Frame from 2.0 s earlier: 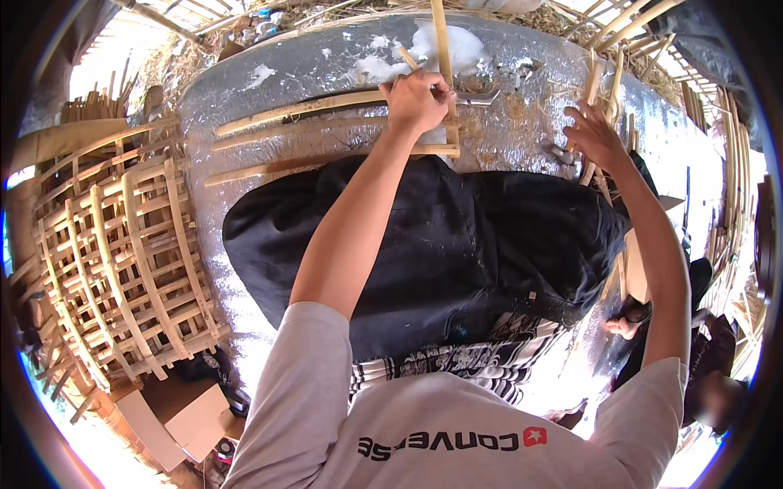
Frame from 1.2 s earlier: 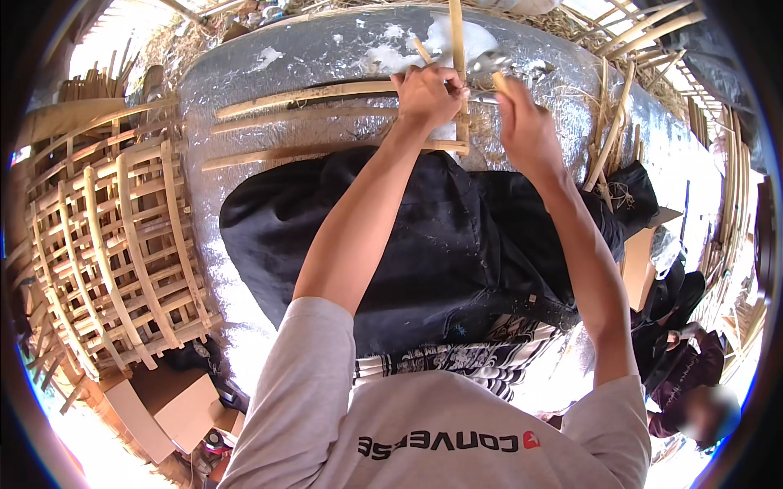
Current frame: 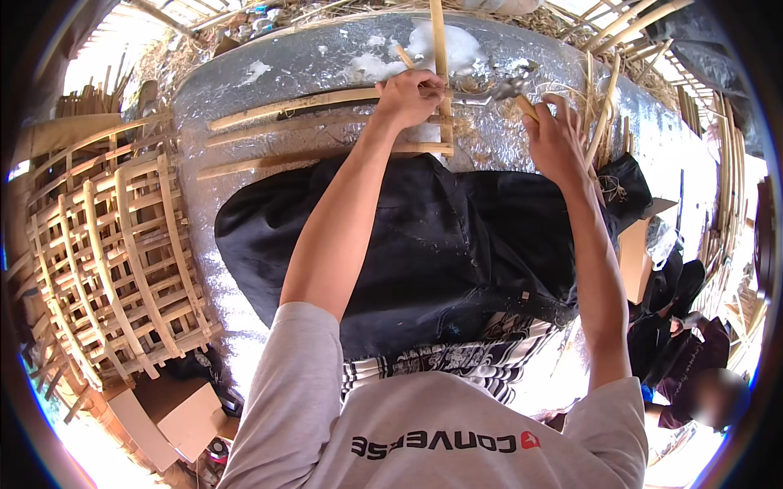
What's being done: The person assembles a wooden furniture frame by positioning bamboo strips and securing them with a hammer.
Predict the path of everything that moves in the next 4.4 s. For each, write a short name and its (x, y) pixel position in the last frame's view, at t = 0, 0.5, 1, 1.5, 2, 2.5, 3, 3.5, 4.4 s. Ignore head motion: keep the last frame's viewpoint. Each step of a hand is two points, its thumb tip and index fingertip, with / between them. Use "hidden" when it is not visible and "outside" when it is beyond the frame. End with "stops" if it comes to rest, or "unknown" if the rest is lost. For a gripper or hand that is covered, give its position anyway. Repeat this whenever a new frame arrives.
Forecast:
hammer with wooden handle: (551, 139) (524, 128) (500, 121) (503, 126) (522, 112) (523, 111) (501, 121) (519, 118) (528, 154)
left hand: (444, 98)/(441, 89) (449, 93)/(444, 91) (449, 91)/(446, 88) (447, 91)/(444, 90) (441, 90)/(442, 91) (428, 96)/(434, 90) (436, 90)/(437, 89) (436, 90)/(436, 90) (439, 96)/(439, 97)
right hand: (529, 116)/(536, 110) (498, 106)/(508, 108) (477, 107)/(489, 109) (476, 102)/(487, 106) (503, 70)/(510, 79) (508, 81)/(515, 90) (478, 106)/(488, 112) (497, 81)/(503, 91) (507, 115)/(516, 124)

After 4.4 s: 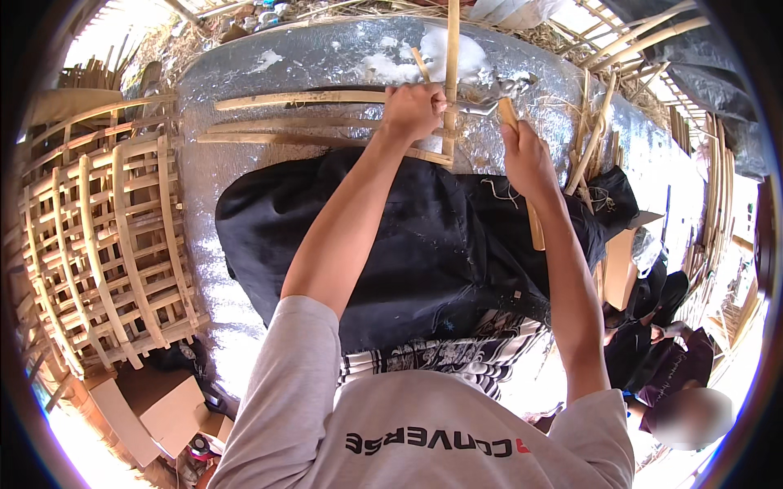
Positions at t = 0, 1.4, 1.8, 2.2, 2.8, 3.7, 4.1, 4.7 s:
hammer with wooden handle: (522, 161) (500, 149) (505, 130) (498, 151) (497, 162) (506, 140) (502, 139) (594, 214)
left hand: (440, 102)/(440, 102) (442, 102)/(454, 88) (440, 103)/(452, 93) (441, 98)/(459, 84) (443, 101)/(458, 85) (438, 96)/(454, 84) (433, 96)/(449, 85) (417, 108)/(443, 80)
right hand: (506, 124)/(512, 133) (483, 118)/(491, 121) (489, 105)/(494, 117) (483, 125)/(491, 133) (483, 131)/(492, 132) (495, 123)/(499, 130) (479, 127)/(488, 122) (585, 198)/(589, 200)

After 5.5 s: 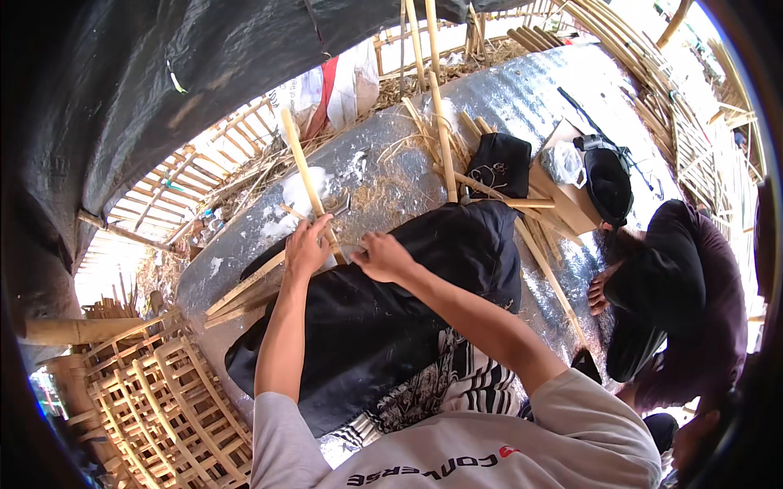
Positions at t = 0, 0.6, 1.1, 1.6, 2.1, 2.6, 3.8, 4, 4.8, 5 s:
left hand: (323, 240)/(329, 216) (328, 234)/(324, 222) (326, 235)/(320, 223) (319, 251)/(311, 239) (288, 261)/(286, 247) (285, 256)/(286, 245) (320, 277)/(316, 276) (327, 261)/(311, 237) (331, 276)/(333, 261) (329, 272)/(332, 258)
right hand: (352, 254)/(365, 241) (345, 256)/(347, 257) (341, 258)/(345, 260) (341, 252)/(345, 257) (349, 255)/(349, 250) (352, 256)/(350, 254) (364, 322)/(368, 305) (366, 335)/(375, 320) (525, 236)/(531, 231) (527, 242)/(534, 234)

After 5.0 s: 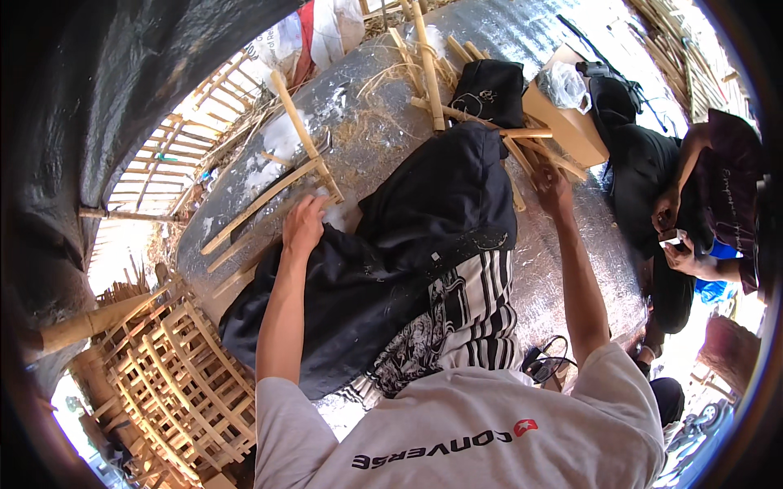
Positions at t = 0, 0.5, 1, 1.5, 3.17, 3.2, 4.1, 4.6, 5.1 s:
long flat bamboo strip: (429, 67) (429, 67) (429, 67) (429, 67) (425, 54) (423, 48) (444, 29) (431, 29) (309, 181)
left hand: (321, 215)/(324, 199) (326, 221)/(325, 201) (326, 223)/(324, 200) (328, 223)/(324, 201) (340, 223)/(327, 198) (341, 222)/(328, 198) (345, 222)/(331, 197) (336, 216)/(327, 197) (246, 274)/(245, 270)
right hand: (535, 175)/(542, 167) (566, 86)/(565, 87) (571, 96)/(573, 94) (584, 73)/(589, 77) (453, 104)/(462, 104) (445, 101)/(455, 101) (453, 85)/(457, 86) (428, 40)/(423, 47) (297, 216)/(297, 221)

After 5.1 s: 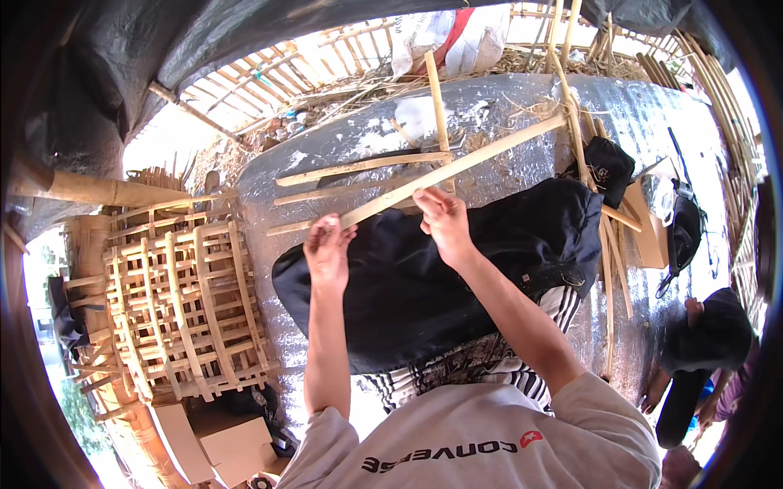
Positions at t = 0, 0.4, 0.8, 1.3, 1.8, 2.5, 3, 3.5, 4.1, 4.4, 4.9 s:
long flat bamboo strip: (450, 169) (396, 175) (382, 153) (359, 163) (370, 154) (367, 156) (367, 154) (365, 162) stops
left hand: (334, 222)/(333, 219) (268, 229)/(268, 228) (264, 190)/(266, 186) (269, 173)/(260, 168) (431, 189)/(428, 176) (410, 178)/(399, 163) (402, 178)/(392, 152) (392, 162)/(389, 152) (427, 161)/(427, 148) (396, 186)/(392, 172) (404, 168)/(399, 155)
right hand: (419, 193)/(416, 198) (503, 137)/(502, 143) (495, 127)/(488, 140) (445, 139)/(454, 142) (457, 146)/(466, 155) (450, 154)/(454, 156) stops

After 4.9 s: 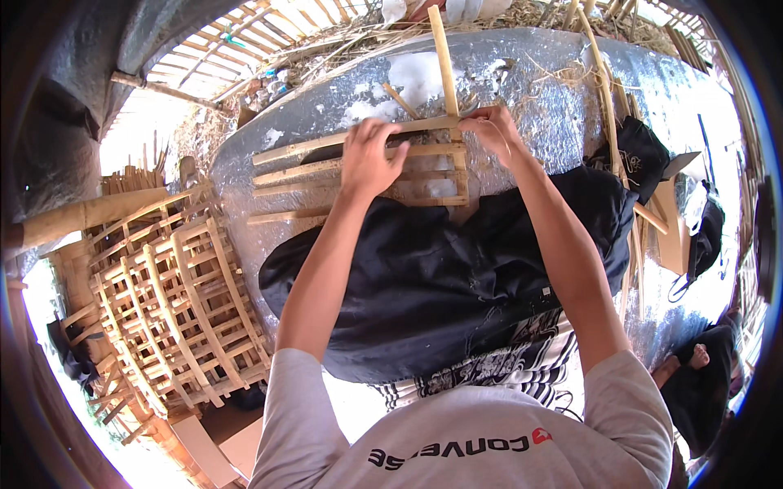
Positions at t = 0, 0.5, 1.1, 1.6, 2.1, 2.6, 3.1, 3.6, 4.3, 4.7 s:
left hand: (404, 144)/(398, 129) (449, 127)/(450, 116) (454, 128)/(451, 116) (453, 129)/(450, 120) (445, 119)/(451, 116) (454, 126)/(451, 117) (458, 125)/(454, 116) (455, 128)/(453, 114) (450, 125)/(446, 122) (443, 122)/(438, 119)
right hand: (462, 126)/(464, 125) (463, 126)/(466, 126) (542, 137)/(543, 135) (504, 124)/(498, 123) (500, 121)/(497, 123) (468, 117)/(468, 111) (468, 118)/(466, 111) (465, 118)/(460, 114) (331, 255)/(307, 218) outside

